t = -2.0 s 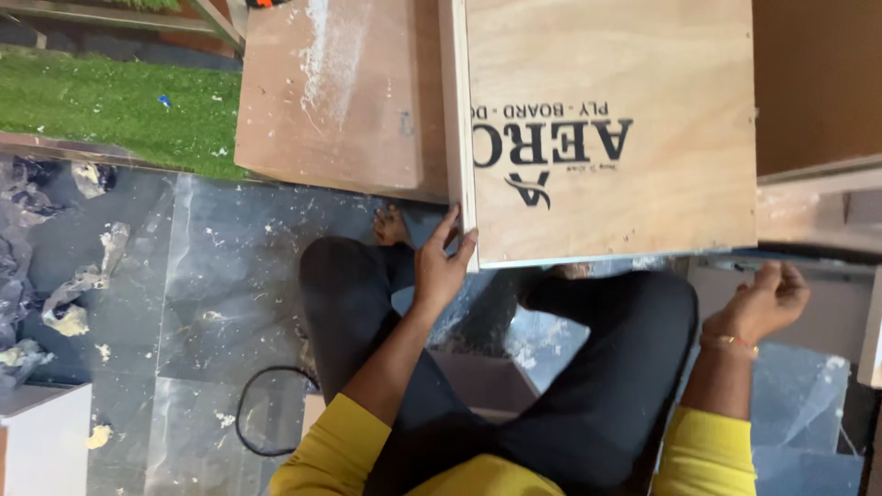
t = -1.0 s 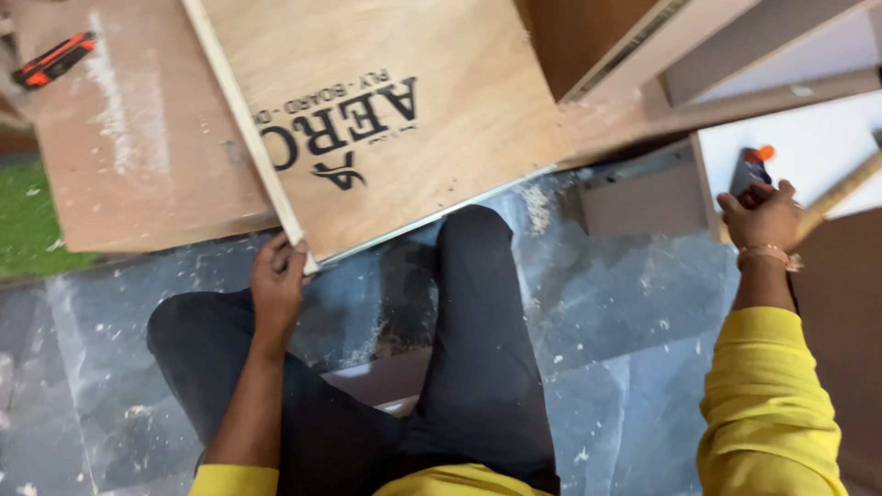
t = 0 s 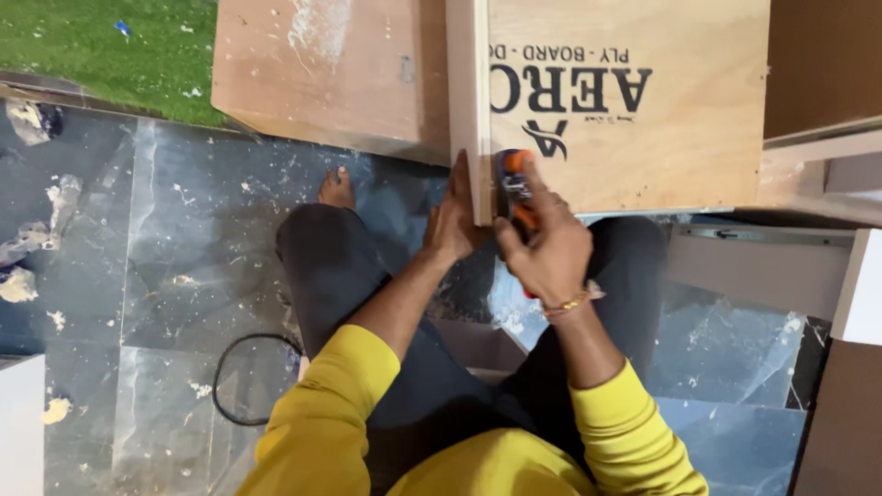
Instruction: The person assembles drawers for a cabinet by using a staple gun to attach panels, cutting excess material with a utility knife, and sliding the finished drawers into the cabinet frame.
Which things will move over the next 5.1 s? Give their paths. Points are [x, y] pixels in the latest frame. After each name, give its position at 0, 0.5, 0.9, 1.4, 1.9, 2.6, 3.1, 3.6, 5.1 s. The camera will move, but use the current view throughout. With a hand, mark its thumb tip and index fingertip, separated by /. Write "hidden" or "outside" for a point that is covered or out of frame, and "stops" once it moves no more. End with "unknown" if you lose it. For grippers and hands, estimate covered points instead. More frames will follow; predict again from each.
small orange and black hand plane: [520, 204] [488, 189] [489, 188] [495, 168] [494, 116] [493, 45] [498, 257] hidden [507, 45]
left hand: [496, 207]/[460, 147] [497, 195]/[466, 140] [496, 197]/[466, 143] [500, 207]/[468, 149] [495, 219]/[461, 158] [504, 219]/[471, 157] [497, 214]/[484, 157] stops
right hand: [503, 221]/[535, 155] [473, 208]/[495, 151] [478, 191]/[500, 143] [482, 176]/[505, 135] unknown

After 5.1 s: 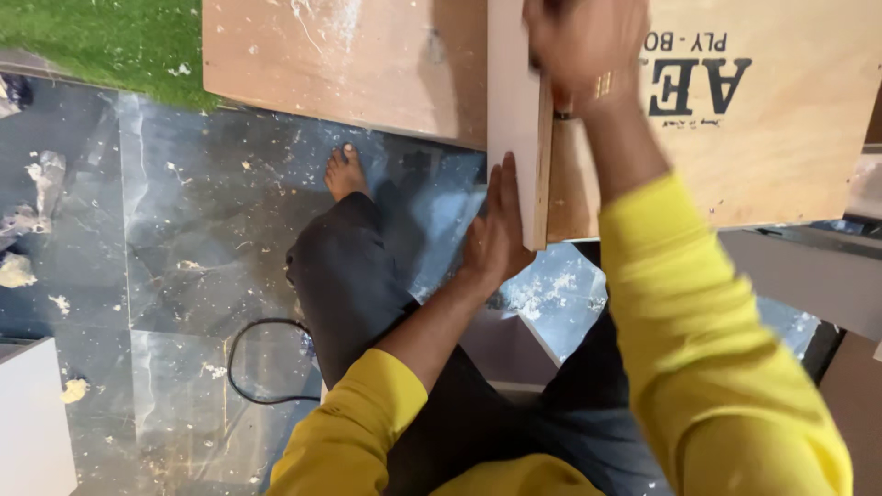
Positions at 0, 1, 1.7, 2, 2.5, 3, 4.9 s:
small orange and black hand plane: [549, 30] [537, 279] [534, 189] [553, 162] [541, 247] [537, 25] hidden
left hand: [534, 227]/[504, 158] [522, 217]/[507, 157] [517, 225]/[505, 157] [541, 230]/[510, 166] [517, 225]/[513, 161] [525, 229]/[507, 164] [547, 244]/[511, 177]
right hand: outside/[558, 7] [516, 285]/[548, 236] [517, 197]/[549, 150] [533, 171]/[568, 124] [520, 243]/[552, 195] [521, 3]/[539, 1] unknown

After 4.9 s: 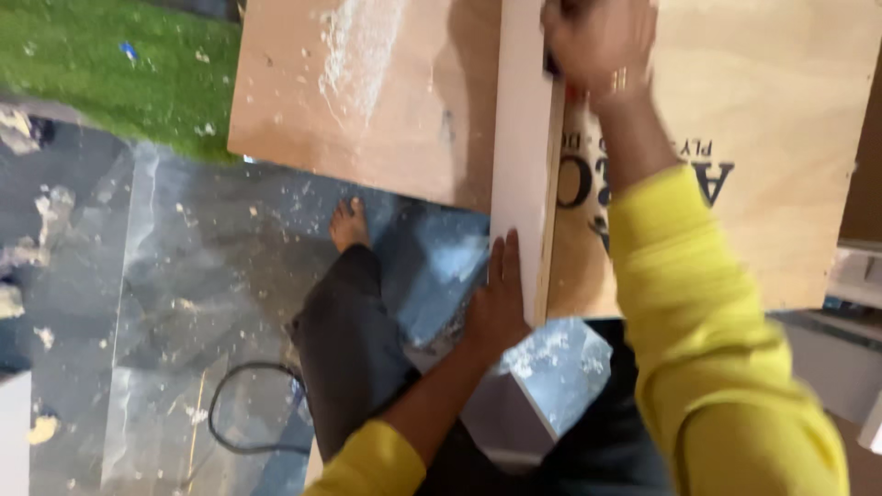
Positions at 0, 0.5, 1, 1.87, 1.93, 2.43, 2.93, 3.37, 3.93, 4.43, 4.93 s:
small orange and black hand plane: hidden [545, 265] [550, 166] [558, 10] [556, 24] [549, 292] [561, 44] [542, 301] [559, 67] [555, 200] [558, 118]
left hand: [538, 290]/[505, 224] [525, 281]/[503, 215] [532, 289]/[503, 211] [530, 283]/[507, 225] [529, 286]/[506, 221] [530, 278]/[508, 216] [534, 278]/[505, 207] [511, 261]/[520, 218] [531, 288]/[506, 212] [538, 284]/[508, 214] [526, 271]/[510, 203]

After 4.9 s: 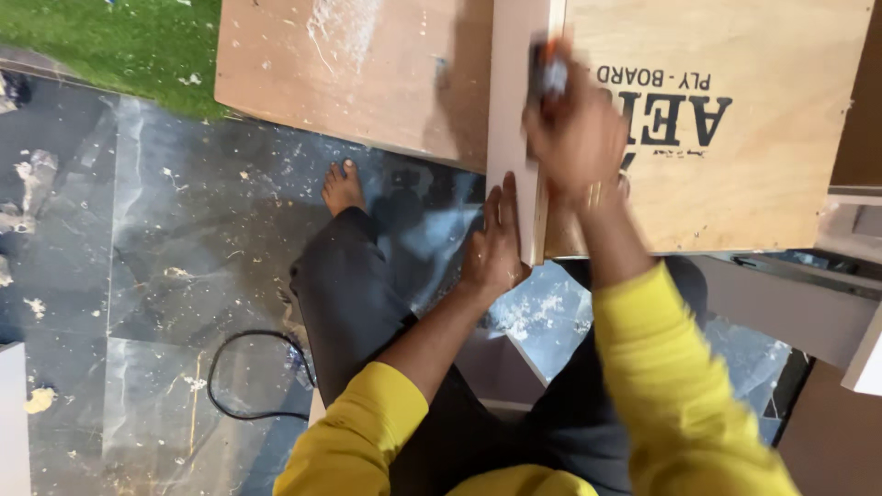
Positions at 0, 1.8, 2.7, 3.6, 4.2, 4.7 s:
small orange and black hand plane: [550, 91] [553, 38] hidden [552, 63] [540, 153] [531, 301]
left hand: [520, 250]/[504, 182] [525, 258]/[502, 183] [518, 257]/[510, 178] [521, 237]/[497, 167] [525, 233]/[501, 179] [508, 233]/[507, 176]
right hand: [535, 115]/[561, 67] [536, 41]/[558, 17] unknown

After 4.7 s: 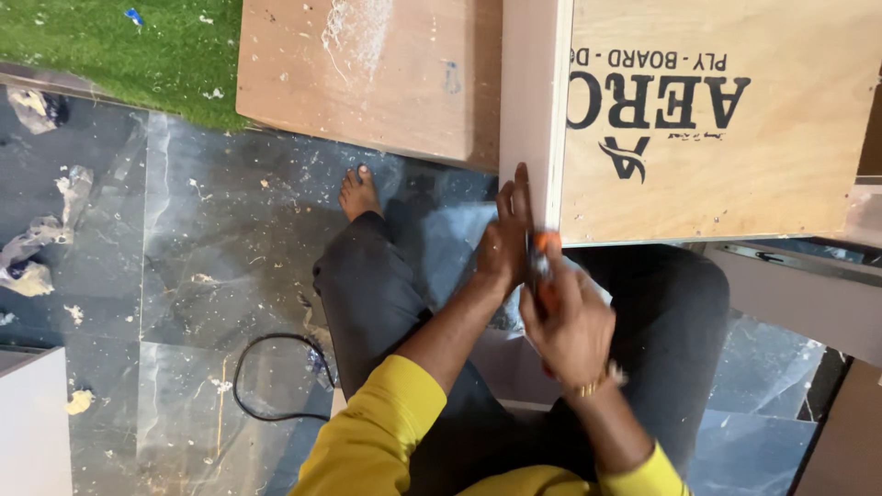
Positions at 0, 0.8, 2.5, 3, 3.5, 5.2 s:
small orange and black hand plane: [546, 282] [545, 284] hidden [563, 105] outside hidden
left hand: [520, 222]/[518, 165] [532, 229]/[514, 167] [545, 255]/[518, 180] [543, 242]/[523, 179] [550, 245]/[525, 176] [547, 238]/[522, 168]

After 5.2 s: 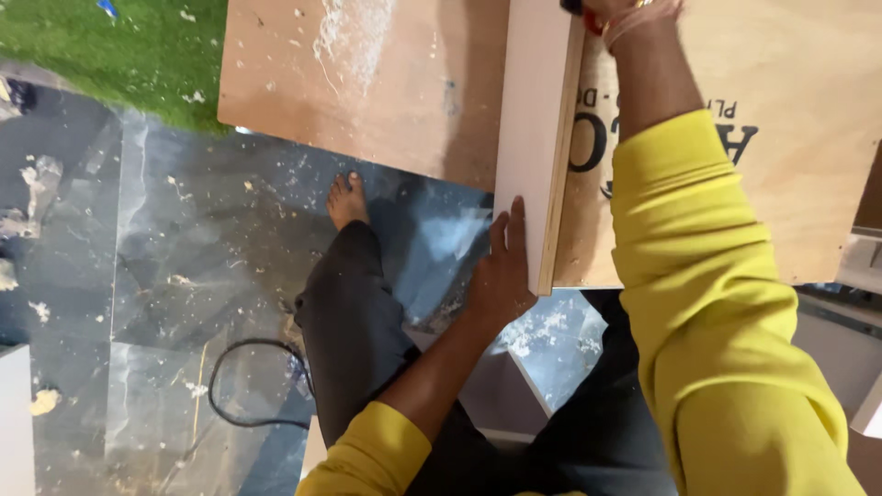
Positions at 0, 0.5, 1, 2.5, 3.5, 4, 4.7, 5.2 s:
small orange and black hand plane: hidden [558, 330] hidden [562, 201] [575, 148] [594, 2] [585, 156] [573, 167]
left hand: [534, 276]/[512, 205] [534, 267]/[522, 203] [533, 288]/[519, 204] [540, 256]/[517, 187] [541, 259]/[521, 189] [543, 259]/[521, 194] [554, 260]/[537, 201] [542, 257]/[530, 190]

